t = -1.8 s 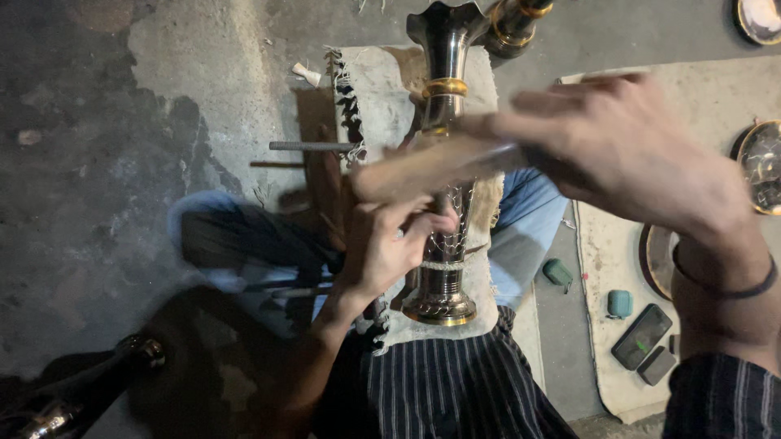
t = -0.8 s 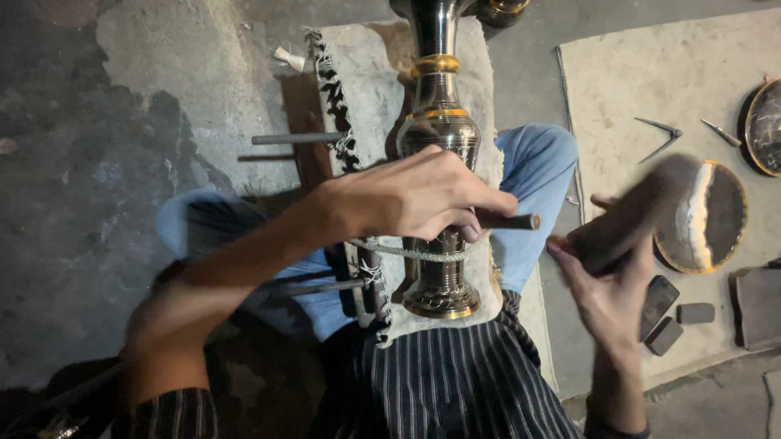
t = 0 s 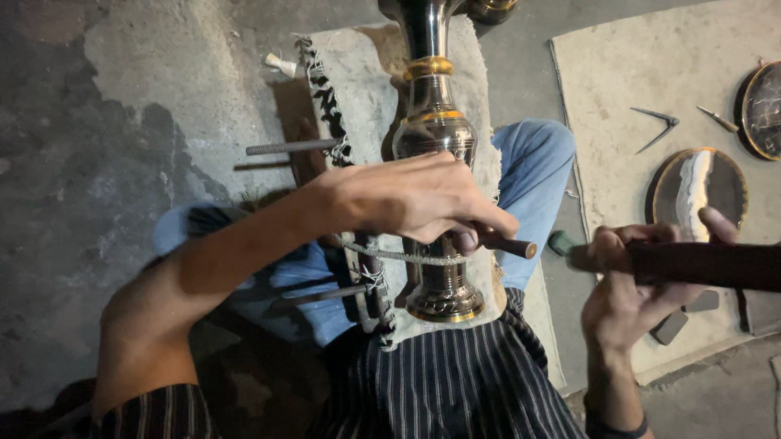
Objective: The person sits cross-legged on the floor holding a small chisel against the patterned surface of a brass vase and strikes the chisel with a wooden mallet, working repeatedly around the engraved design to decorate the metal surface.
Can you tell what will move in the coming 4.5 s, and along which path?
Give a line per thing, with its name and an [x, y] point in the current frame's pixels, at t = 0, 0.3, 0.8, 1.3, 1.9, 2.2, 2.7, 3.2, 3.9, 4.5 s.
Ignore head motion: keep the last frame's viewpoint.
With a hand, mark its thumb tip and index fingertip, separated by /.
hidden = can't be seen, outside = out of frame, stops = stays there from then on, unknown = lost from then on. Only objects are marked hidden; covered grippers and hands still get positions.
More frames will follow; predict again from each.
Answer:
small metal chisel: [503, 244] [496, 241] [455, 208] [459, 206] [395, 192] [403, 203] [421, 194] [462, 183] [479, 213] [484, 230]
wooden mallet stick: [689, 263] [650, 246] [711, 179] [678, 116] [614, 129] [608, 19] [402, 137] [578, 103] [569, 193] [695, 215]
left hand: [462, 219]/[521, 233] [451, 220]/[497, 238] [446, 216]/[469, 194] [444, 216]/[460, 203] [417, 206]/[412, 203] [427, 208]/[422, 210] [432, 201]/[416, 177] [453, 196]/[454, 185] [448, 215]/[488, 198] [457, 230]/[494, 222]
right hand: [623, 239]/[697, 218] [591, 225]/[658, 191] [635, 183]/[692, 134] [592, 142]/[612, 77] [520, 131]/[576, 92] [539, 96]/[579, 29] [490, 120]/[412, 77] [589, 158]/[578, 107] [583, 196]/[577, 166] [601, 203]/[621, 174]

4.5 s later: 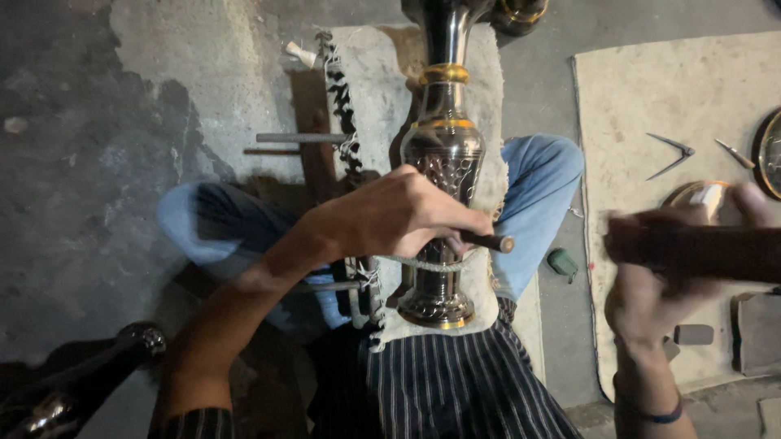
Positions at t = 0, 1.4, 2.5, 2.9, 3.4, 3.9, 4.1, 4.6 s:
small metal chisel: [483, 240] [416, 187] [426, 193] [445, 189] [485, 195] [501, 216] [499, 229] [502, 225]
wooden mallet stick: [696, 250] [579, 196] [450, 122] [645, 80] [568, 167] [631, 222] [577, 237] [552, 229]
left hand: [456, 237]/[494, 234] [437, 213]/[432, 202] [428, 201]/[439, 199] [443, 199]/[453, 193] [464, 207]/[488, 183] [456, 208]/[511, 204] [457, 221]/[510, 221] [475, 215]/[515, 232]
right hand: [603, 227]/[626, 200] [525, 183]/[544, 178] [540, 132]/[503, 67] [587, 119]/[670, 33] [571, 177]/[599, 161] [570, 206]/[610, 209] [559, 246]/[583, 219] [527, 243]/[554, 227]

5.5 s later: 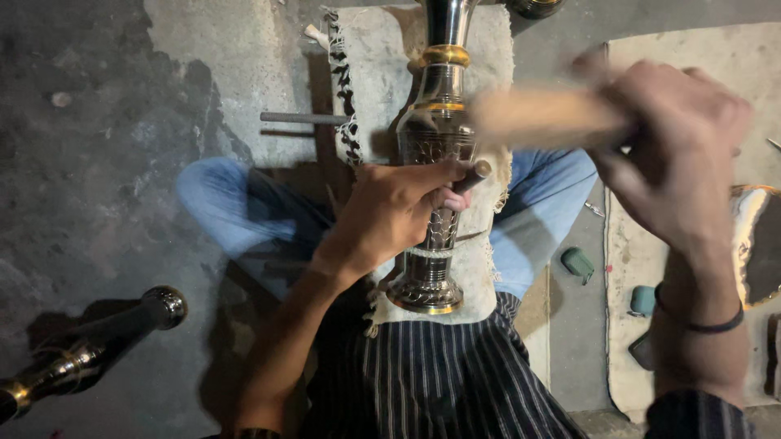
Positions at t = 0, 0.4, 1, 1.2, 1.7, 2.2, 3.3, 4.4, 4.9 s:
small metal chisel: [469, 179] [442, 180] [400, 213] [408, 215] [383, 194] [395, 192] [495, 178] [456, 172] [432, 177]
wooden mallet stick: [555, 119] [465, 133] [364, 179] [392, 188] [612, 88] [548, 11] [702, 142] [550, 82] [428, 129]
left hand: [452, 187]/[473, 167] [433, 190]/[445, 176] [426, 209]/[415, 206] [429, 216]/[416, 207] [405, 206]/[391, 196] [415, 201]/[412, 204] [470, 189]/[500, 162] [434, 180]/[454, 165] [431, 185]/[440, 182]
right hand: [603, 149]/[571, 83] [558, 119]/[517, 69] [498, 112]/[418, 84] [515, 109]/[407, 98] [559, 143]/[595, 104] [549, 96]/[509, 52] [625, 150]/[695, 96] [562, 134]/[536, 73] [519, 108]/[467, 57]

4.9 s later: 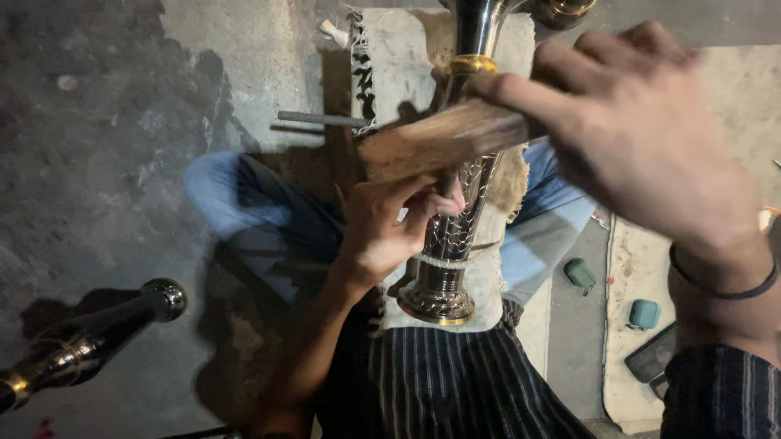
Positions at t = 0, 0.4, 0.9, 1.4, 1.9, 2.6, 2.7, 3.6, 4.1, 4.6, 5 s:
small metal chisel: [447, 184] [452, 180] [395, 181] [417, 180] [421, 178] [472, 183] [461, 165] [538, 236] [535, 220] [516, 193] [464, 176]
wooden mallet stick: [449, 138] [475, 113] [598, 119] [565, 62] [417, 91] [683, 97] [676, 142] [666, 276] [671, 255] [699, 187] [700, 108]
left hand: [445, 193]/[455, 190] [440, 189]/[455, 185] [428, 199]/[424, 188] [440, 190]/[430, 181] [442, 191]/[435, 191] [465, 193]/[480, 180] [471, 181]/[483, 173] [484, 231]/[567, 223] [468, 190]/[557, 195] [482, 202]/[515, 181] [461, 192]/[473, 170]
right hand: [542, 122]/[495, 69] [542, 126]/[507, 87] [565, 167]/[602, 114] [575, 105]/[603, 56] [555, 88]/[527, 15] [619, 154]/[655, 97] [632, 181]/[712, 125] [580, 249]/[647, 238] [613, 249]/[725, 235] [631, 206]/[702, 151] [599, 160]/[659, 107]

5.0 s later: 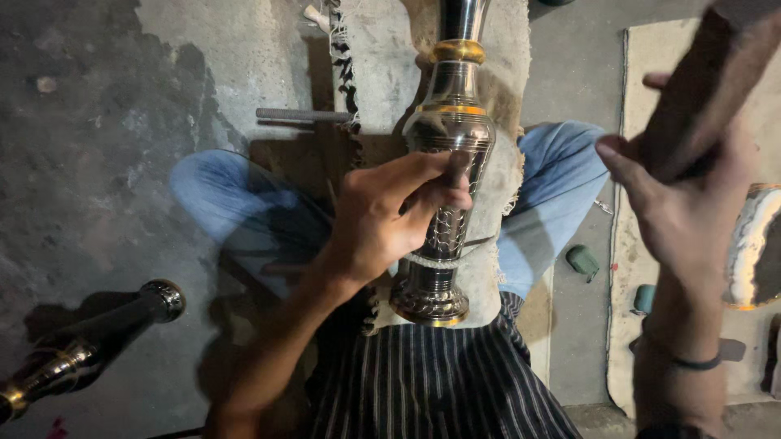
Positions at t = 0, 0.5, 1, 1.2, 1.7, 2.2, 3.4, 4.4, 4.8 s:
small metal chisel: [455, 169] [456, 169] [485, 167] [488, 167] [518, 189] [470, 167] [434, 160] [531, 231] [527, 221]
wooden mallet stick: [708, 88] [586, 106] [724, 116] [731, 139] [711, 184] [585, 183] [543, 164] [646, 249] [677, 239]
left hand: [453, 186]/[464, 163] [454, 189]/[460, 162] [473, 190]/[485, 164] [473, 186]/[487, 166] [478, 183]/[523, 168] [469, 184]/[484, 168] [446, 170]/[452, 166] [489, 213]/[546, 221] [474, 193]/[566, 198]
right hand: [599, 146]/[663, 87] [626, 137]/[606, 43] [659, 145]/[671, 131] [650, 167]/[675, 144] [605, 192]/[642, 137] [546, 191]/[577, 168] [551, 178]/[558, 131] [576, 220]/[627, 218] [572, 228]/[597, 216]

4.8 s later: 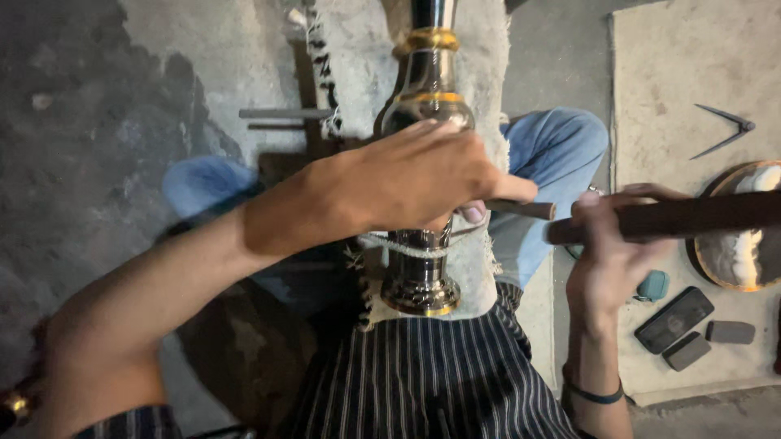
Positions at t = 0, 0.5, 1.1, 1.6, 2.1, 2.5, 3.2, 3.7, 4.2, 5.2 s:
small metal chisel: [517, 209] [445, 160] [435, 172] [493, 179] [408, 170] [407, 178] [389, 180] [425, 171] [419, 183] [437, 184]
wooden mallet stick: [671, 219] [568, 156] [517, 133] [636, 145] [587, 155] [555, 37] [455, 128] [595, 72] [436, 107] [557, 134]
left hand: [464, 183]/[555, 183] [451, 187]/[457, 148] [440, 183]/[447, 157] [459, 183]/[494, 171] [427, 183]/[421, 173] [418, 183]/[413, 166] [414, 193]/[405, 187] [425, 181]/[433, 163] [426, 191]/[429, 186] [436, 196]/[441, 173]
right hand: [565, 215]/[589, 201] [536, 177]/[561, 150] [603, 131]/[549, 70] [567, 173]/[609, 126] [528, 156]/[558, 142] [510, 88]/[535, 23] [559, 135]/[508, 88] [550, 109]/[551, 54] [535, 131]/[464, 79] [569, 146]/[566, 59]

